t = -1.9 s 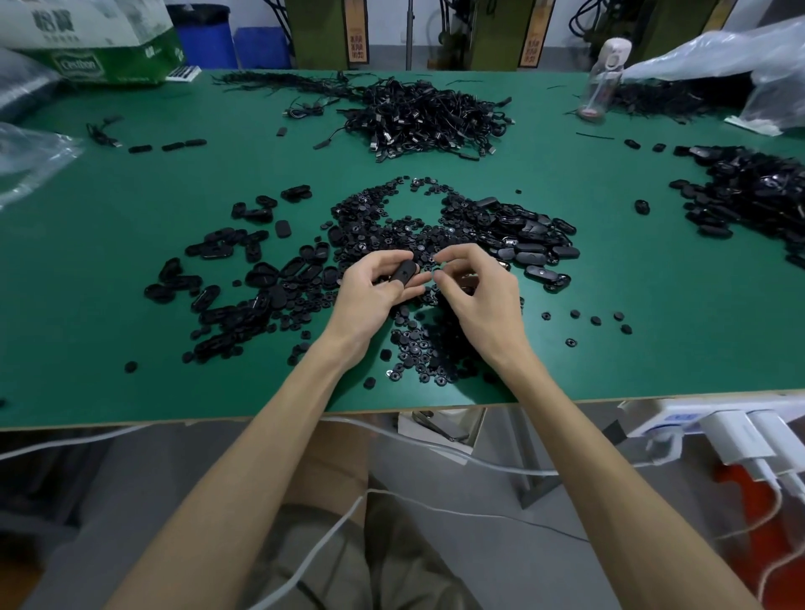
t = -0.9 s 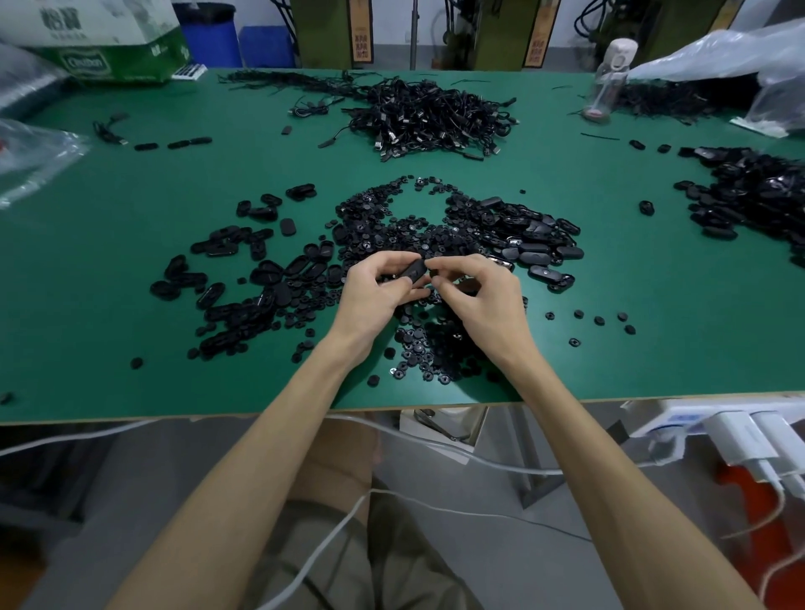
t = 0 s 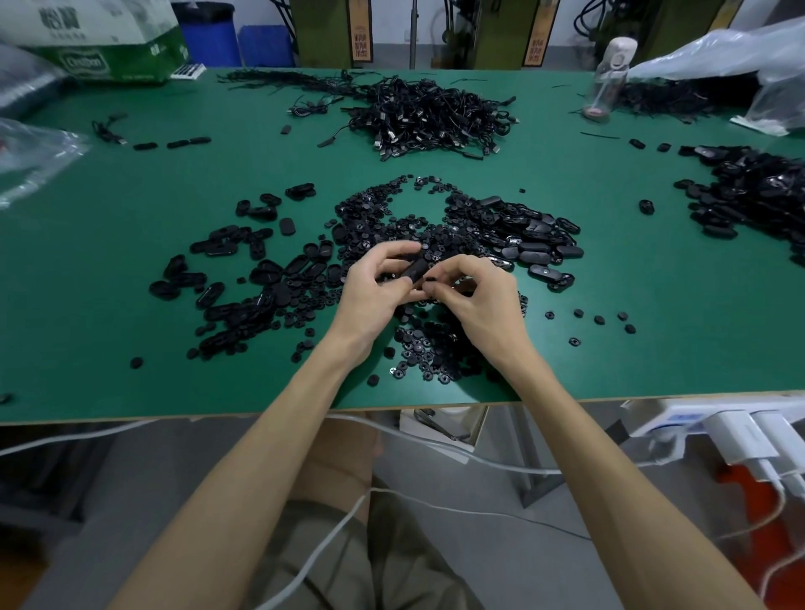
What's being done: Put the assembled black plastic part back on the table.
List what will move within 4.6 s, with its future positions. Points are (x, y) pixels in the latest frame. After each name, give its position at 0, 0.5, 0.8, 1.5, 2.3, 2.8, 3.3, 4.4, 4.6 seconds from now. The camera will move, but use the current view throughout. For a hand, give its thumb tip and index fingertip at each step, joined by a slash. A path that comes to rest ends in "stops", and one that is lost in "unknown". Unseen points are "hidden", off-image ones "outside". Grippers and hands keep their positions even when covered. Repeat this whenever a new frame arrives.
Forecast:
small round black button: (426, 280) (440, 273) (440, 268) (437, 261) hidden hidden hidden hidden hidden
left hand: (410, 278)/(420, 253) (412, 281)/(440, 268) (410, 280)/(435, 262) (413, 278)/(427, 264) (410, 266)/(402, 256) (421, 278)/(411, 275) (424, 281)/(415, 273) (423, 274)/(421, 271) (425, 281)/(423, 273)
right hand: (426, 285)/(429, 279) (436, 275)/(442, 279) (437, 269)/(437, 270) (441, 269)/(442, 264) (442, 270)/(434, 261) (443, 275)/(438, 264) (442, 274)/(440, 269) stops

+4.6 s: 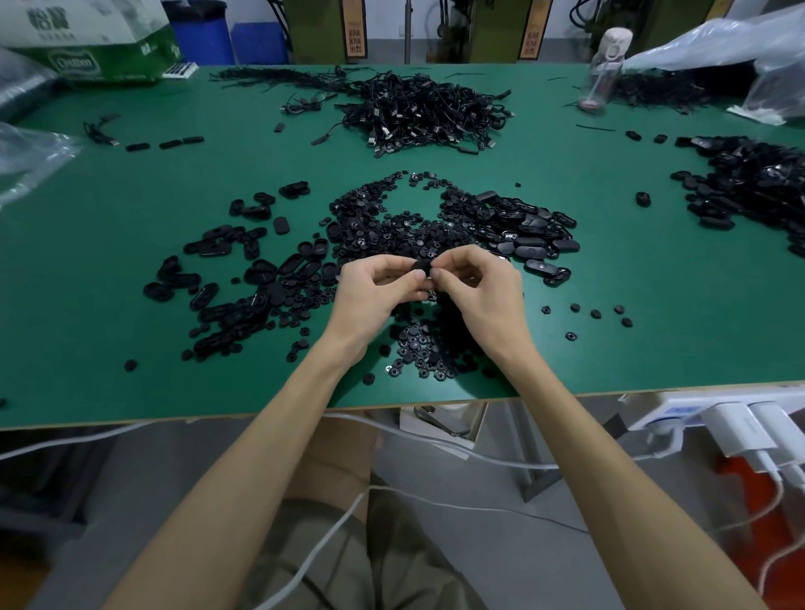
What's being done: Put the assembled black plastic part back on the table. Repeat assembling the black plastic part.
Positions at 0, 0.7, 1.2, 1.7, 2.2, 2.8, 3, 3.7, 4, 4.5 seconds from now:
black oval plastic shell: hidden hidden hidden hidden hidden hidden hidden (304, 259) (398, 253) (393, 266)
left hand: (420, 278)/(418, 269) (421, 283)/(425, 276) (418, 282)/(419, 279) (418, 284)/(418, 280) (414, 277)/(415, 273) (323, 257)/(346, 237) (211, 279)/(211, 263) (291, 253)/(302, 248) (391, 263)/(398, 245) (389, 274)/(393, 258)
right hand: (438, 272)/(436, 267) (430, 275)/(440, 256) (430, 279)/(432, 271) (428, 276)/(424, 267) (435, 272)/(427, 255) (498, 256)/(526, 212) (483, 258)/(499, 213) (402, 293)/(400, 273) (412, 296)/(411, 289) (419, 282)/(412, 276)

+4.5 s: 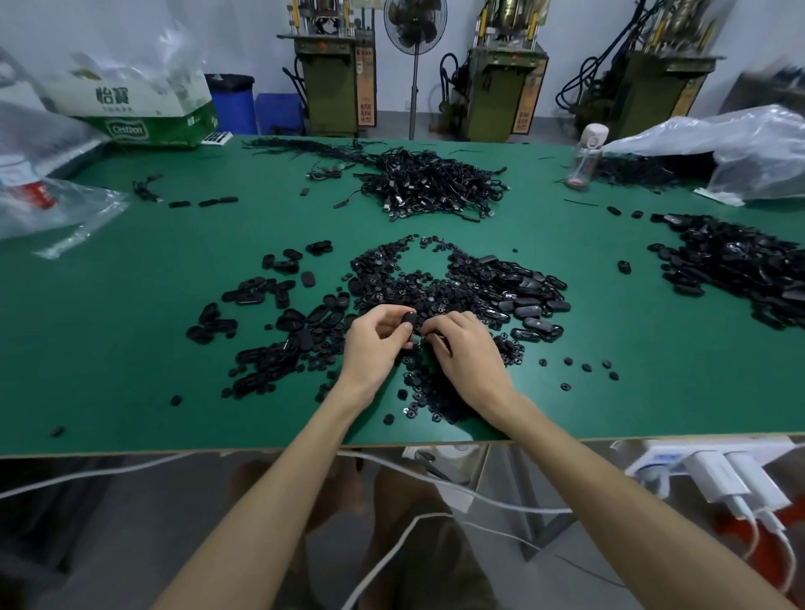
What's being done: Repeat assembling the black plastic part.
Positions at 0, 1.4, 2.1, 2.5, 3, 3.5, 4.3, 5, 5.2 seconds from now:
black oval plastic shell: (410, 319) (411, 315) (421, 322) (419, 321) (428, 324) (431, 326) (417, 324) (424, 330) (418, 333)
left hand: (406, 326)/(410, 313) (407, 325)/(409, 307) (415, 333)/(418, 309) (415, 333)/(419, 309) (425, 336)/(424, 314) (427, 336)/(425, 320) (415, 329)/(415, 316) (419, 337)/(419, 329) (417, 340)/(419, 330)
right hand: (432, 334)/(426, 329) (440, 330)/(433, 324) (442, 325)/(440, 320) (442, 325)/(443, 317) (441, 328)/(441, 324) (445, 329)/(443, 327) (433, 335)/(421, 322) (439, 329)/(434, 326) (433, 335)/(428, 330)

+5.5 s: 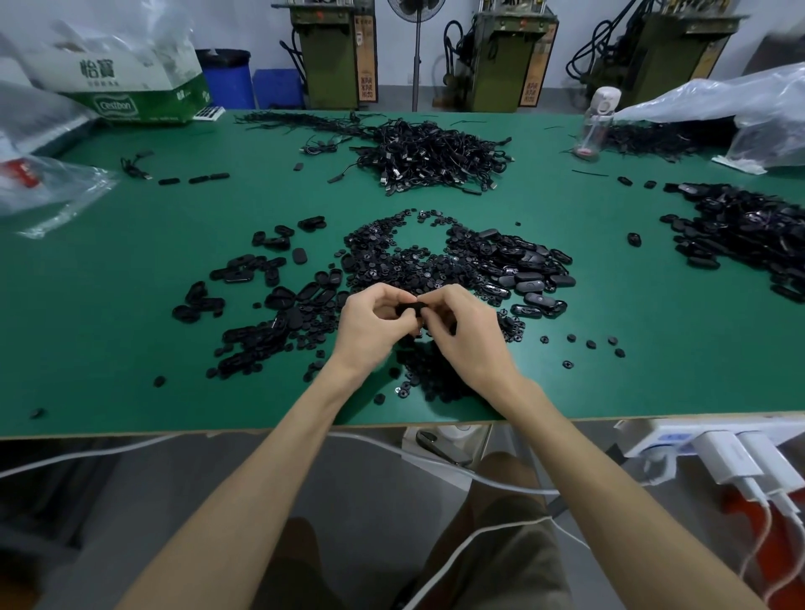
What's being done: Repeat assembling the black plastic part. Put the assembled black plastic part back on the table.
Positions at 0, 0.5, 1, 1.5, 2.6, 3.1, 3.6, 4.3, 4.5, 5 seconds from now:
black oval plastic shell: (410, 308) (424, 296) hidden hidden hidden hidden hidden hidden hidden hidden
black oval plastic shell: hidden hidden hidden hidden (303, 268) (421, 289) (424, 298) stops
left hand: (411, 316)/(412, 305) (412, 295)/(417, 286) (290, 283)/(281, 293) (290, 271)/(288, 266) (301, 274)/(306, 261) (414, 294)/(418, 283) (412, 305)/(417, 287) (427, 313)/(428, 292) stops
right hand: (428, 312)/(422, 306) (444, 299)/(432, 294) (474, 293)/(489, 258) (424, 314)/(432, 296) (427, 313)/(430, 315) (441, 302)/(437, 296) (446, 302)/(443, 295) (442, 305)/(440, 297) stops

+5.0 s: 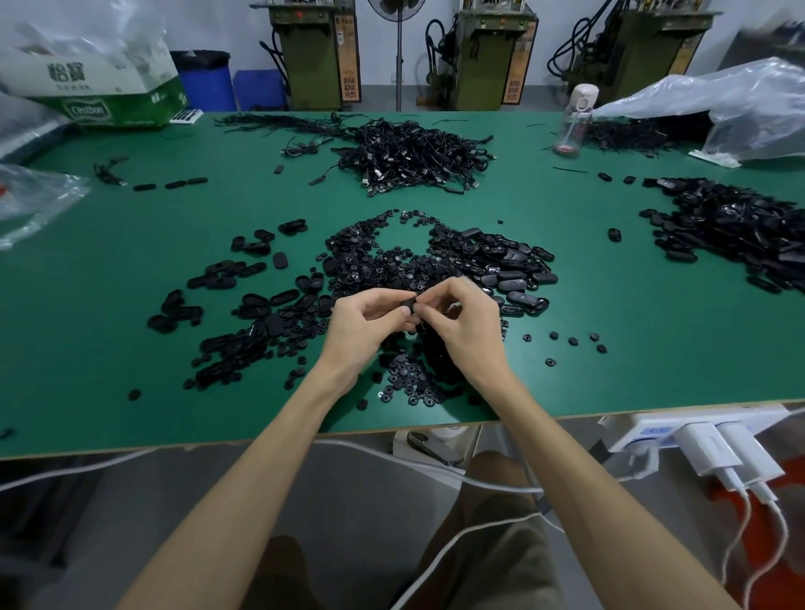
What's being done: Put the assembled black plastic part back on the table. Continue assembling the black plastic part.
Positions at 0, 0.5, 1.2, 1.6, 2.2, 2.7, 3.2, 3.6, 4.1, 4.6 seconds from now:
black oval plastic shell: (410, 304) (415, 304) (410, 305) (402, 310) (408, 301) (481, 295) (563, 287) stops
black oval plastic shell: hidden hidden hidden hidden hidden hidden hidden (316, 271) (394, 286) (403, 296)
left hand: (406, 313)/(412, 297) (411, 315)/(409, 305) (405, 313)/(412, 299) (401, 318)/(409, 304) (400, 307)/(404, 295) (288, 292)/(305, 260) (215, 300)/(229, 288) (308, 273)/(317, 264) (392, 297)/(397, 277) (397, 311)/(403, 292)
right hand: (420, 308)/(423, 304) (415, 313)/(426, 306) (419, 311)/(423, 304) (412, 316)/(417, 310) (416, 297)/(411, 301) (471, 282)/(515, 250) (402, 318)/(417, 276) (399, 322)/(398, 303) (416, 314)/(416, 314) (425, 301)/(422, 299)

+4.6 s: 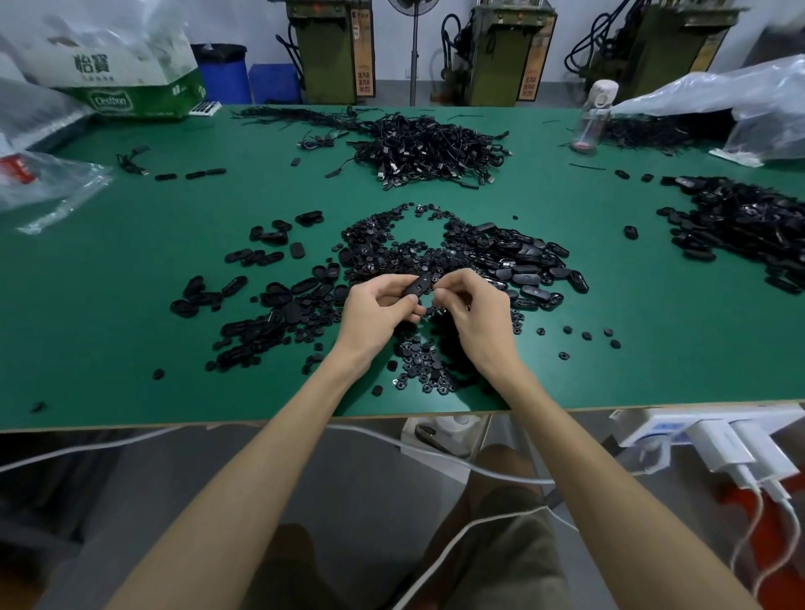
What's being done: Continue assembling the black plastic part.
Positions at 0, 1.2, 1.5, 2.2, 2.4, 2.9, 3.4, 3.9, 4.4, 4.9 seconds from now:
left hand: (413, 301)/(419, 283) (403, 286)/(397, 277) (409, 290)/(401, 286) (404, 289)/(409, 281) (403, 290)/(407, 282) (415, 299)/(418, 288) (419, 302)/(424, 288) (421, 303)/(421, 290) stops

